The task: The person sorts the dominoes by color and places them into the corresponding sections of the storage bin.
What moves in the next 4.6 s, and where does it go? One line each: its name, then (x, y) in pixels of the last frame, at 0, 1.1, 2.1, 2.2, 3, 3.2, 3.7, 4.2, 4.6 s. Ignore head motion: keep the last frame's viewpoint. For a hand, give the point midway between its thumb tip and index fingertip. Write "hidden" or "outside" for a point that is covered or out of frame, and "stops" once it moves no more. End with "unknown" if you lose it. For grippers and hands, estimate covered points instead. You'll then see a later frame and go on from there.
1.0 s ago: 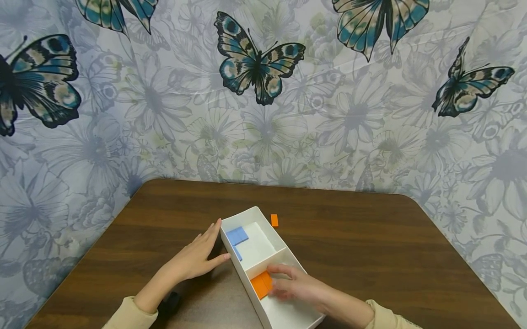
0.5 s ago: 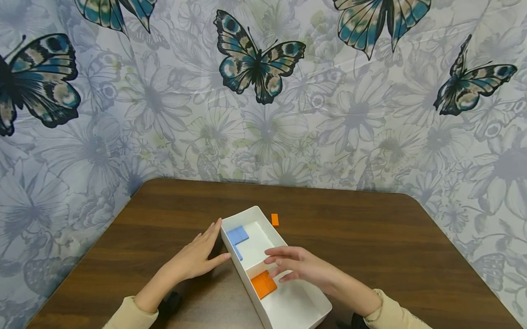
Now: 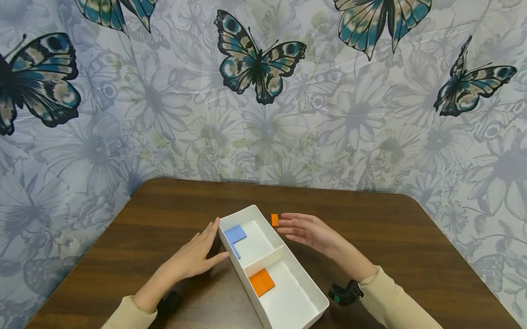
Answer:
orange domino: (275, 220) (275, 220) (275, 220) (276, 220) (278, 219) (278, 219) (278, 214) (280, 218) (279, 238)
right hand: (286, 221) (285, 212) (273, 222) (273, 222) (283, 222) (282, 222) (283, 217) (284, 224) (285, 245)

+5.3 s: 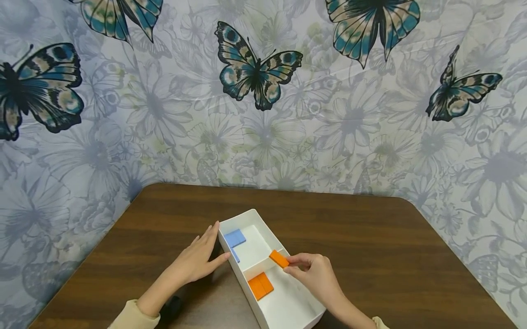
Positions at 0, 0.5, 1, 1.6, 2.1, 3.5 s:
orange domino: (279, 260) (276, 270) (269, 270) (268, 266) (275, 272) (271, 269)
right hand: (284, 269) (282, 278) (275, 278) (273, 271) (281, 271) (275, 277)

